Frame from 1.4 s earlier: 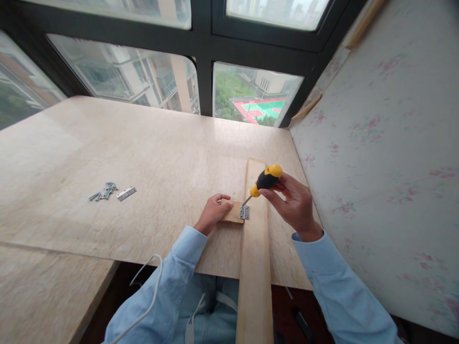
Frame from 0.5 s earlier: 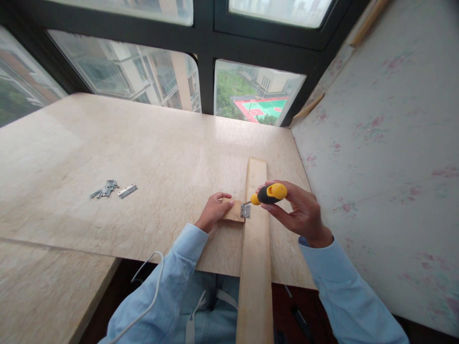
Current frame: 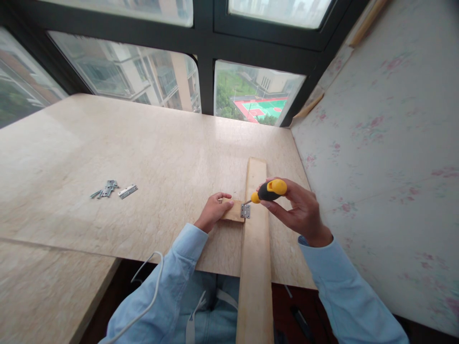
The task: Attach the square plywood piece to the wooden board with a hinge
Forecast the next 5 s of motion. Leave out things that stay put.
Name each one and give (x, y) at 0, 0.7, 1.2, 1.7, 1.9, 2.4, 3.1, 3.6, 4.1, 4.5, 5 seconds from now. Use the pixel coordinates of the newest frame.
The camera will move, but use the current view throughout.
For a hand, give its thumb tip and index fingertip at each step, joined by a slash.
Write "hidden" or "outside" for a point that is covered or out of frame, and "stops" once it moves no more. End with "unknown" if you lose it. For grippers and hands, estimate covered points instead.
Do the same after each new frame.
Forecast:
yellow and black screwdriver: (267, 192) (259, 182) (262, 183) (263, 181) (265, 182) (259, 182) (258, 184) (254, 192) (257, 183) (254, 190) (257, 186)
right hand: (263, 203)/(267, 183) (254, 188)/(256, 167) (262, 178)/(265, 171) (261, 175)/(257, 165) (268, 185)/(257, 167) (253, 174)/(252, 165) (247, 180)/(263, 175) (255, 204)/(244, 187) (245, 177)/(253, 170) (254, 199)/(244, 185) (242, 175)/(254, 171)

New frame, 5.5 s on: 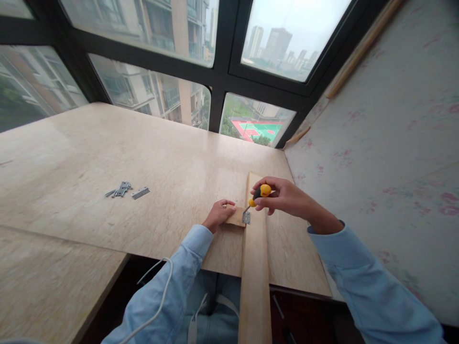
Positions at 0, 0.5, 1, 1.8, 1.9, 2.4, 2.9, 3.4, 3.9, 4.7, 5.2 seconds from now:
right hand: (252, 202)/(255, 194) (254, 181)/(252, 176) (255, 183)/(265, 181) (255, 183)/(268, 180) (254, 182)/(266, 179) (256, 197)/(259, 192) (257, 194)/(256, 184) (258, 189)/(277, 191) (265, 195)/(256, 180) (262, 196)/(256, 181) (256, 183)/(260, 179)

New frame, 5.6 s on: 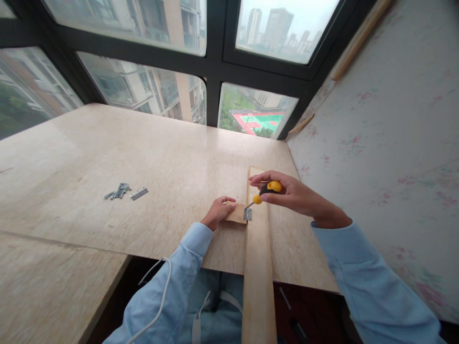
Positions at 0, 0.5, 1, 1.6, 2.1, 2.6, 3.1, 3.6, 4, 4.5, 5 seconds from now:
yellow and black screwdriver: (266, 192) (263, 187) (269, 186) (264, 191) (261, 183) (266, 187) (264, 185) (269, 188) (272, 189) (295, 185) (274, 200)
left hand: (238, 207)/(236, 202) (238, 206)/(236, 202) (239, 206)/(236, 201) (239, 206)/(236, 201) (239, 206)/(236, 201) (238, 206)/(235, 201) (239, 206)/(235, 201) (238, 206)/(234, 202) (237, 205)/(234, 202) (237, 204)/(234, 201) (229, 203)/(227, 200)
right hand: (259, 196)/(253, 182) (256, 189)/(258, 182) (261, 176)/(279, 183) (257, 194)/(262, 186) (255, 181)/(257, 171) (253, 180)/(267, 179) (265, 185)/(261, 173) (252, 191)/(266, 174) (263, 198)/(266, 183) (285, 184)/(286, 175) (274, 193)/(269, 190)

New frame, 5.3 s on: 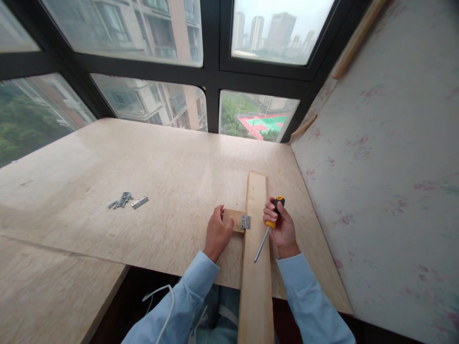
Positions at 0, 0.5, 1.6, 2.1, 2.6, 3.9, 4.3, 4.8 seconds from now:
small metal screw: hidden hidden hidden hidden hidden (196, 214) (239, 226) (245, 227)
left hand: (229, 218)/(223, 207) (221, 219)/(215, 208) (106, 212)/(112, 211) (105, 211)/(108, 213) (111, 208)/(115, 209) (189, 215)/(192, 214) (234, 222)/(237, 225) (239, 223)/(243, 225)
right hand: (278, 205)/(274, 202) (279, 207)/(275, 202) (276, 215)/(275, 206) (276, 216)/(276, 205) (276, 215)/(275, 206) (279, 210)/(277, 204) (283, 207)/(280, 203) (283, 207)/(281, 202)

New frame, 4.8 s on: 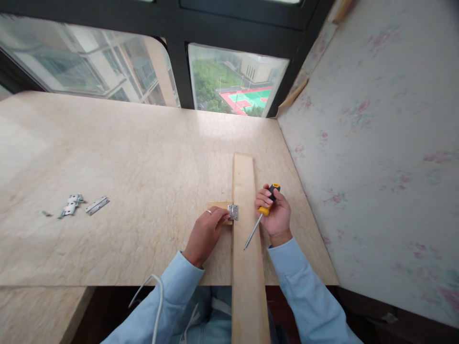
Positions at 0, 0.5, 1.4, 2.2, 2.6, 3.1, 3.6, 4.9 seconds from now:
yellow and black screwdriver: (268, 202) (269, 202) (253, 205) (203, 204) (199, 199) (205, 202) (208, 209) (218, 208)
left hand: (225, 215)/(229, 217) (228, 219)/(235, 217) (245, 245)/(240, 236) (216, 218)/(212, 212) (212, 212)/(209, 205) (217, 212)/(214, 206) (221, 218)/(220, 207) (228, 216)/(227, 207)
right hand: (274, 192)/(270, 187) (273, 192)/(270, 187) (249, 215)/(245, 187) (232, 204)/(229, 182) (224, 231)/(217, 197) (224, 227)/(219, 204) stops

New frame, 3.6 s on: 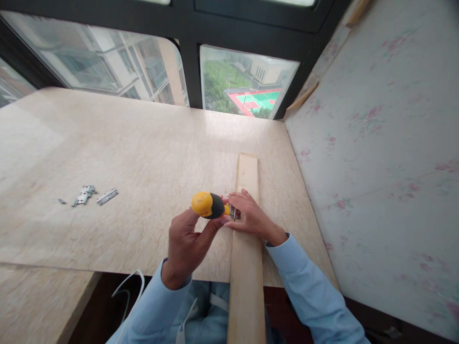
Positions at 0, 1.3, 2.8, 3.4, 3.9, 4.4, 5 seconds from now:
yellow and black screwdriver: (212, 205) (221, 205) (221, 206) (218, 207) (221, 205) (221, 206) (224, 196)
left hand: (223, 214)/(223, 204) (230, 214)/(229, 204) (230, 214)/(230, 205) (228, 217)/(229, 204) (232, 215)/(230, 204) (232, 215)/(229, 204) (235, 207)/(232, 195)

